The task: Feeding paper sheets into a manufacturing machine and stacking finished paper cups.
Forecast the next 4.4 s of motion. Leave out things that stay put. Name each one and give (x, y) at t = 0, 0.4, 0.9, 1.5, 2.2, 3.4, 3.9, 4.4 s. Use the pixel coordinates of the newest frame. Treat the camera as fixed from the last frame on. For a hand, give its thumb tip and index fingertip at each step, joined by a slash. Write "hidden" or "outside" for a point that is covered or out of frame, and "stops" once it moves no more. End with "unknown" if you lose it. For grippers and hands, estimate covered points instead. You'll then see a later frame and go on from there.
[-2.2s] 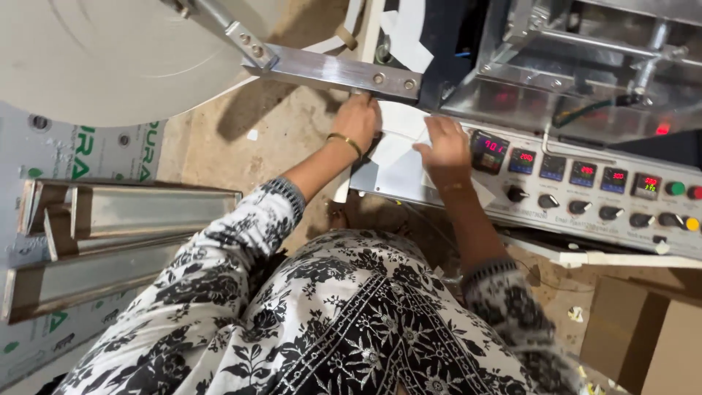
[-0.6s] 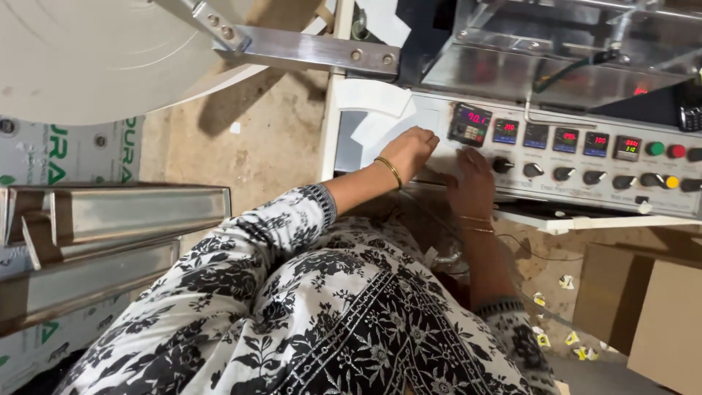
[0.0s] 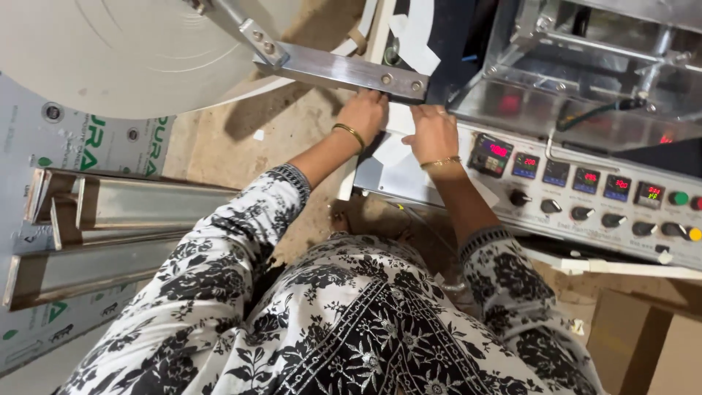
stack of white paper cup blanks: (484, 193) (484, 193) (484, 193) (460, 181) (475, 191) (480, 182) (462, 176) (462, 176)
left hand: (378, 113)/(382, 100) (372, 140)/(375, 120) (368, 193)/(367, 184) (433, 166)/(438, 159) (376, 154)/(382, 129) (452, 190)/(463, 167) (385, 114)/(386, 110) (367, 168)/(371, 156)
right hand: (406, 141)/(416, 113) (402, 153)/(409, 118) (392, 201)/(394, 186) (462, 195)/(481, 167) (396, 166)/(404, 134) (471, 203)/(488, 173) (398, 140)/(408, 112) (388, 185)/(396, 153)

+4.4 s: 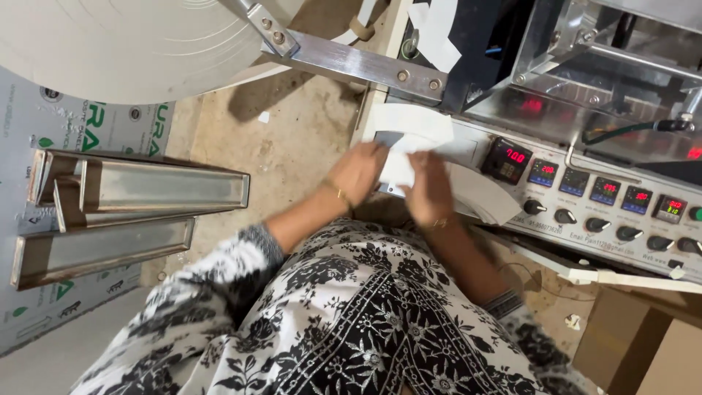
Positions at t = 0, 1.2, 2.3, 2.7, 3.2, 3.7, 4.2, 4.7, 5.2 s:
stack of white paper cup blanks: (485, 194) (485, 194) (485, 194) (475, 199) (503, 196) (492, 196) stops
left hand: (378, 167)/(383, 155) (411, 136)/(414, 115) (383, 205)/(379, 181) (437, 190)/(447, 174) (438, 162)/(449, 140) (391, 108)/(392, 103) (377, 167)/(380, 132) (380, 203)/(377, 175) (464, 181)/(469, 177)
right hand: (398, 184)/(409, 152) (458, 172)/(472, 153) (396, 202)/(396, 181) (467, 213)/(479, 186) (491, 206)/(524, 176) (418, 131)/(424, 106) (407, 176)/(417, 140) (397, 208)/(402, 180) (483, 212)/(504, 186)

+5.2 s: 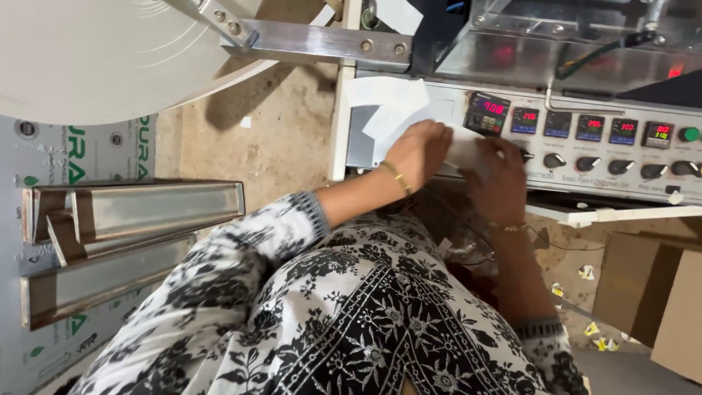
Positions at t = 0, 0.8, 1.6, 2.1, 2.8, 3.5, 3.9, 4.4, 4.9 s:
stack of white paper cup blanks: (465, 154) (469, 151) (469, 151) (469, 151) (466, 148) (451, 149) (461, 150) (467, 154) (460, 158)
thin bunch of curved white paper blanks: (386, 92) (376, 91) (365, 170) (366, 170) (481, 130) hidden hidden hidden hidden
left hand: (437, 145)/(441, 140) (358, 87)/(357, 81) (353, 180)/(350, 154) (354, 180)/(347, 171) (442, 137)/(447, 112) (438, 144)/(442, 119) (441, 151)/(454, 119) (453, 164)/(448, 134) (443, 177)/(444, 143)
right hand: (461, 172)/(477, 142) (387, 107)/(389, 82) (378, 182)/(375, 154) (379, 178)/(375, 156) (523, 138)/(540, 123) (496, 140)/(509, 135) (498, 153)/(515, 141) (481, 166)/(517, 147) (471, 173)/(505, 151)

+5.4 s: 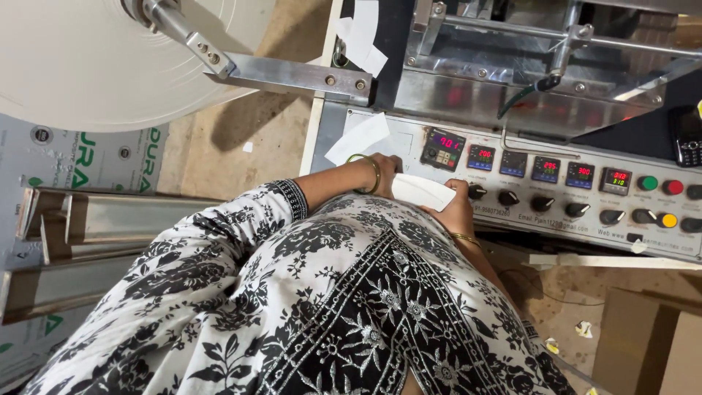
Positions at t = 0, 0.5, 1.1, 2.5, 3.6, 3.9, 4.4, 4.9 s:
stack of white paper cup blanks: (422, 192) (360, 158) (358, 163) (345, 152) (355, 159) (354, 163) (368, 164) (364, 164)
left hand: (395, 208)/(395, 174) (354, 179)/(364, 138) (337, 151)/(332, 134) (328, 144)/(322, 123) (333, 161)/(337, 124) (341, 167)/(326, 121) (349, 185)/(357, 136) (355, 192)/(366, 140)
right hand: (418, 207)/(447, 185) (367, 182)/(375, 133) (366, 186)/(380, 146) (341, 175)/(364, 136) (360, 185)/(383, 148) (360, 189)/(381, 153) (380, 178)/(406, 150) (356, 179)/(373, 147)

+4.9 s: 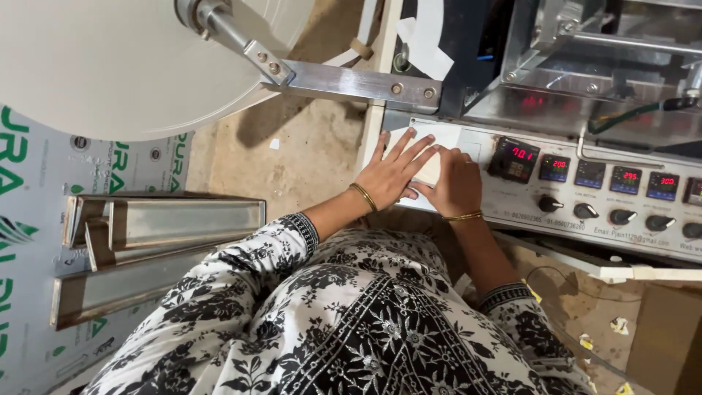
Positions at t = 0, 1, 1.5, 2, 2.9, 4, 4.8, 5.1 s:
stack of white paper cup blanks: (428, 168) (420, 175) (426, 188) (407, 157) (426, 188) (399, 64) (523, 77) (444, 142)
left hand: (416, 197)/(434, 144) (395, 174)/(396, 146) (422, 226)/(423, 169) (393, 183)/(382, 144) (411, 225)/(384, 168) (383, 75)/(338, 49) (405, 255)/(424, 183) (311, 112)/(415, 62)
right hand: (416, 184)/(438, 149) (416, 201)/(443, 170) (425, 225)/(449, 172) (421, 182)/(438, 141) (443, 205)/(477, 147) (453, 201)/(481, 131) (505, 130)/(557, 114) (454, 173)/(491, 142)

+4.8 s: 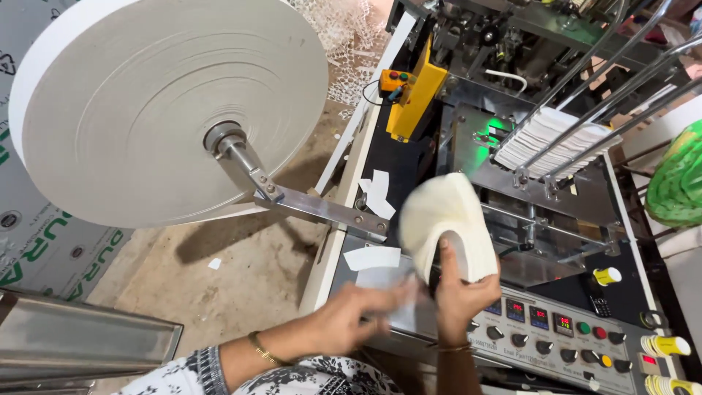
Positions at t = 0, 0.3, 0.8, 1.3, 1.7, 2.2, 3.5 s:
stack of white paper cup blanks: (450, 216) (410, 245) (402, 277) (373, 288) (366, 285) (398, 272) (678, 49)
left hand: (393, 308)/(401, 265) (342, 209)/(395, 198) (379, 281)/(395, 240) (363, 298)/(375, 269) (352, 274)/(351, 255) (389, 278)/(392, 266) unknown
right hand: (443, 243)/(468, 239) (413, 270)/(434, 253) (395, 288)/(413, 271) (364, 308)/(385, 278) (362, 299)/(382, 282) (399, 283)/(395, 281) outside

